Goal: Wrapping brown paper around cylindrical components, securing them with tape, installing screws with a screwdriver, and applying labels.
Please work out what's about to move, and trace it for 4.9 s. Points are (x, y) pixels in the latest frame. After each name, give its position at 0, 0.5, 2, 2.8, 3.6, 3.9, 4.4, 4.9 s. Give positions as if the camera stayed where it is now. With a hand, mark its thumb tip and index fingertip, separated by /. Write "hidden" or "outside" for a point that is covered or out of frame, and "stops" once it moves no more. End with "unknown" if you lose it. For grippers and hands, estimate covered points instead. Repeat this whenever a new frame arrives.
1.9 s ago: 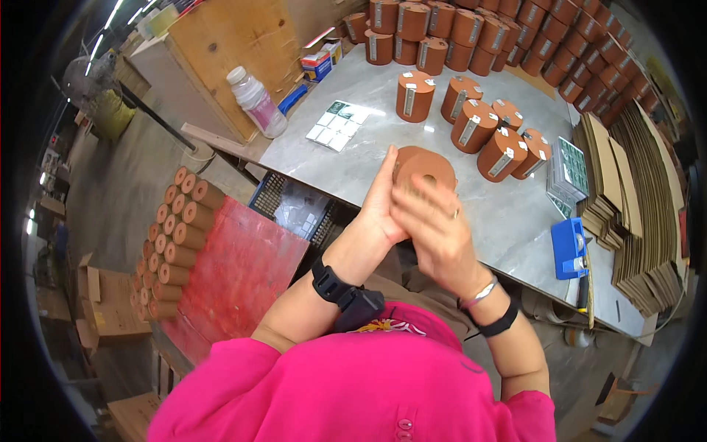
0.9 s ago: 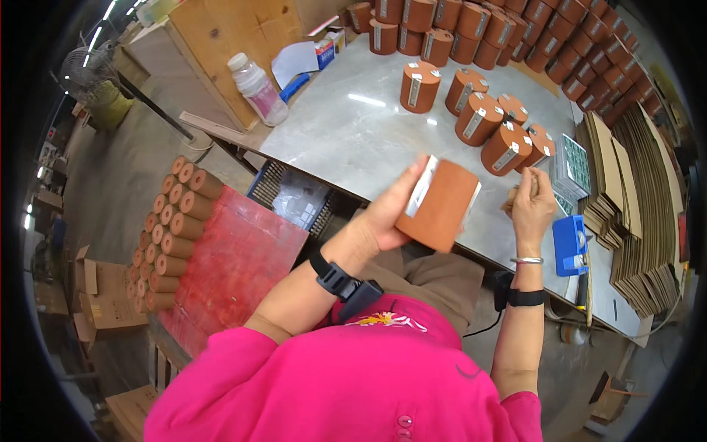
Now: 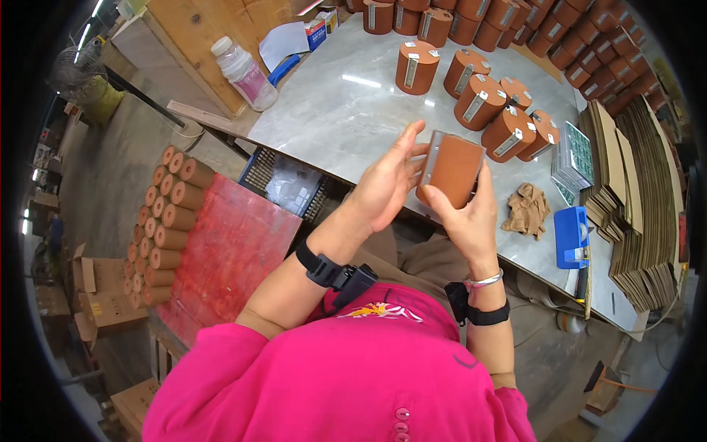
terracotta cylinder with metal strips: (451, 171) (442, 169) (444, 157) stops
white sticker sheet with green labels: (284, 44) (284, 44) (376, 88) (374, 129) (356, 146) (349, 157) (353, 165) (348, 162)
green label sticker: hidden hidden (403, 118) (409, 134) hidden hidden hidden hidden
left hand: (401, 124)/(425, 129) (426, 140)/(449, 145) (347, 115)/(329, 92) (386, 147)/(385, 142) (408, 163)/(401, 161) (374, 162)/(376, 162) (363, 164)/(371, 155) (377, 183)/(377, 174)
right hand: (427, 193)/(467, 151) (454, 188)/(461, 153) (479, 182)/(475, 159) (431, 139)/(443, 120) (420, 172)/(415, 162) (390, 183)/(395, 171) (392, 184)/(394, 168) (405, 188)/(402, 179)

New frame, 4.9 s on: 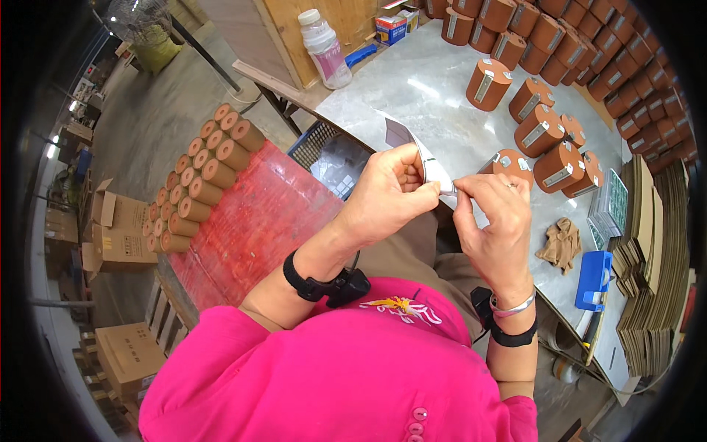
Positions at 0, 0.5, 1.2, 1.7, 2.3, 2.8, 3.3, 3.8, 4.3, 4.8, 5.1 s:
terracotta cylinder with metal strips: (508, 170) (508, 170) (508, 170) (508, 170) (503, 176) (502, 195) (503, 203) (500, 203) (505, 203) (510, 253) (465, 201)
white sticker sheet with green labels: (420, 158) (456, 136) (416, 81) stops
green label sticker: hidden (488, 156) (506, 165) (476, 173) (539, 223) (515, 213) (513, 209) (516, 209) (518, 209) (505, 255) (451, 194)
left hand: (439, 185)/(441, 176) (437, 160)/(442, 149) (462, 145)/(455, 147) (474, 168)/(475, 180) (499, 210)/(494, 143) (504, 184)/(508, 174) (505, 190)/(510, 182) (501, 190)/(508, 183) (514, 205)/(510, 178) (508, 256)/(517, 228) (445, 197)/(466, 192)
right hand: (462, 196)/(463, 187) (505, 168)/(506, 166) (516, 176)/(518, 174) (484, 196)/(494, 187) (546, 226)/(543, 232) (528, 209)/(523, 219) (525, 204)/(519, 216) unknown

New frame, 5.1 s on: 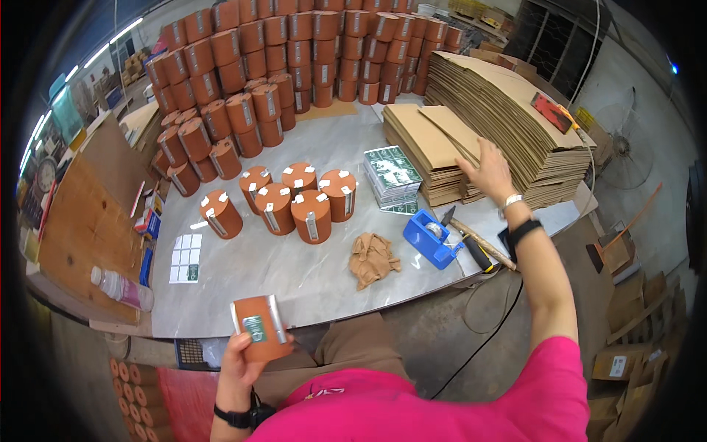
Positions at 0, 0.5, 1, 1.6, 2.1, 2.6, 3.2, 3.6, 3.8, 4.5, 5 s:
terracotta cylinder with metal strips: (261, 328) (233, 357) (242, 333) (247, 345) (246, 315) (272, 290) stops
green label sticker: (255, 328) (224, 357) (237, 335) (246, 354) (258, 315) hidden hidden hidden hidden hidden hidden
brown cardboard wrapping strip: (455, 133) (452, 132) (461, 127) (308, 194) (274, 301) (279, 309) (282, 313) (243, 276) (253, 280) (251, 277) (253, 274)
left hand: (248, 339)/(268, 312) (215, 364)/(234, 342) (229, 345)/(245, 313) (236, 364)/(249, 309) (242, 319)/(245, 294) (280, 312)/(259, 274) (285, 311)/(263, 274) (275, 295)/(272, 275) (276, 293)/(275, 274) (237, 283)/(266, 281) (225, 284)/(270, 279)
right hand: (456, 162)/(476, 143) (466, 160)/(488, 150) (476, 143)/(500, 145) (369, 253)/(387, 213) (334, 328)/(306, 315) (333, 328)/(308, 315) (334, 329)/(308, 317) (308, 311)/(302, 306) (291, 298)/(290, 291) stops

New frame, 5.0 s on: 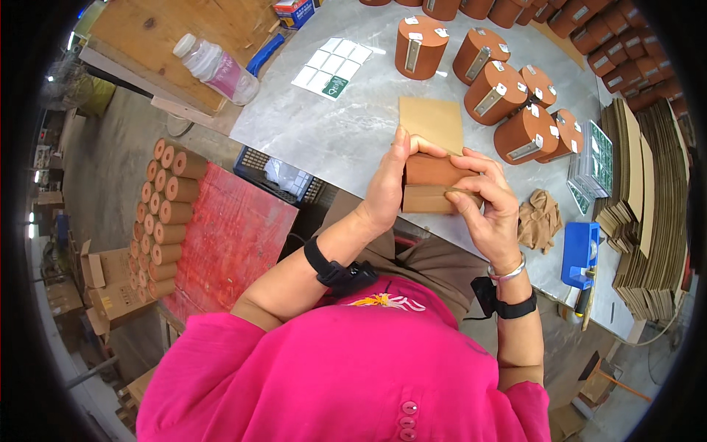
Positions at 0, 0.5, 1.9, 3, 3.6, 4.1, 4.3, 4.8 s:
terracotta cylinder with metal strips: (439, 180) (440, 179) (444, 130) (468, 184) (464, 186) (469, 215) (464, 200) (497, 210)
brown cardboard wrapping strip: (433, 141) (434, 145) (444, 132) (458, 196) (452, 196) (461, 208) (463, 203) (497, 210)
left hand: (392, 129)/(443, 158) (442, 187)/(437, 159) (403, 154)/(400, 144) (471, 216)/(463, 153) (470, 217)/(462, 158) (458, 215)/(487, 185) (450, 210)/(485, 208) (501, 242)/(499, 196)
right hand: (451, 198)/(456, 191) (454, 184)/(464, 174) (406, 122)/(441, 115) (486, 170)/(477, 160) (479, 175)/(476, 161) (511, 198)/(482, 193) (492, 221)/(471, 198) (490, 245)/(519, 213)

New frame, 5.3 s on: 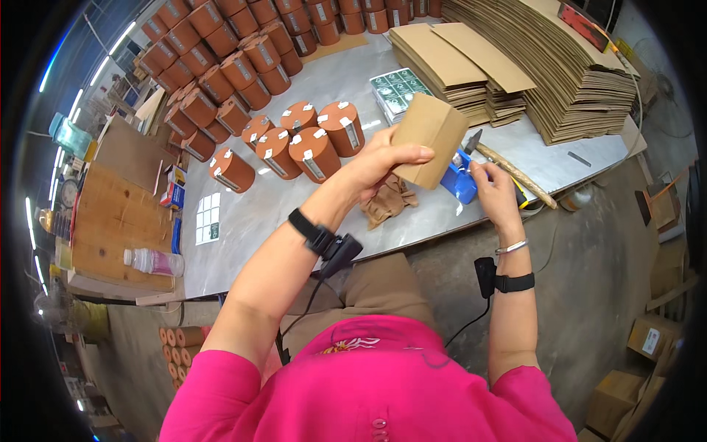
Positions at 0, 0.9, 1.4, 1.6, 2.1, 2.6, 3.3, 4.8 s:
terracotta cylinder with metal strips: (429, 140) (440, 141) (441, 143) (438, 149) (415, 173) (365, 217) (242, 319) outside
brown cardboard wrapping strip: (429, 140) (440, 141) (441, 143) (438, 149) (415, 173) (365, 217) (242, 319) outside
piece of clear tape: hidden (479, 193) (480, 195) (480, 178) (418, 179) (353, 207) (238, 314) hidden
left hand: (430, 150)/(430, 133) (444, 152)/(444, 137) (442, 156)/(440, 136) (444, 168)/(432, 135) (422, 200)/(406, 162) (347, 224)/(370, 184) (216, 322)/(239, 301) outside
right hand: (476, 161)/(477, 170) (487, 196)/(485, 206) (481, 206)/(486, 212) (482, 181)/(483, 193) (421, 182)/(428, 192) (360, 220)/(385, 168) (266, 297)/(243, 258) (266, 258)/(269, 243)

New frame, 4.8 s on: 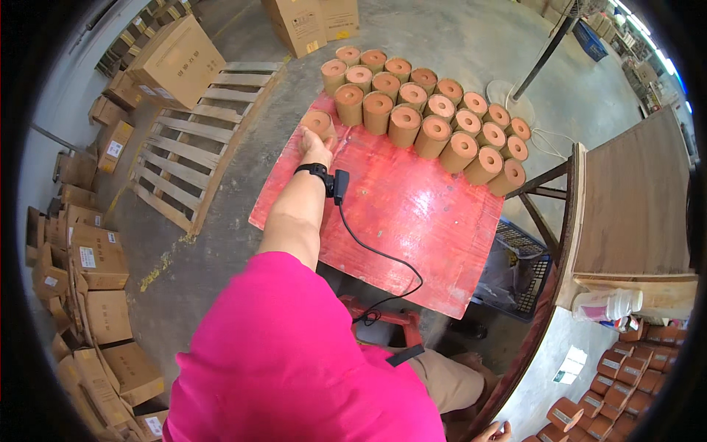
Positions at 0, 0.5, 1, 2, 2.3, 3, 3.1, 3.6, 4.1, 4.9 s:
terracotta cylinder with metal strips: (318, 127) (317, 100) hidden hidden hidden hidden hidden hidden hidden hidden
terracotta cylinder with metal strips: (564, 414) (564, 414) (564, 414) (544, 419) (519, 441) outside outside outside (517, 437) outside
brown cardboard wrapping strip: (320, 133) (319, 106) hidden hidden hidden hidden hidden hidden hidden hidden
left hand: (298, 126)/(307, 132) (302, 103)/(311, 107) (334, 111)/(341, 118) (533, 424)/(564, 406) (497, 437)/(538, 432) (499, 435)/(527, 436) (498, 434)/(523, 438) (499, 431)/(526, 437) (500, 440)/(539, 421) (537, 435)/(522, 430)
right hand: (503, 420)/(509, 421) (502, 420)/(507, 422) (491, 422)/(502, 421) outside outside outside outside outside outside outside

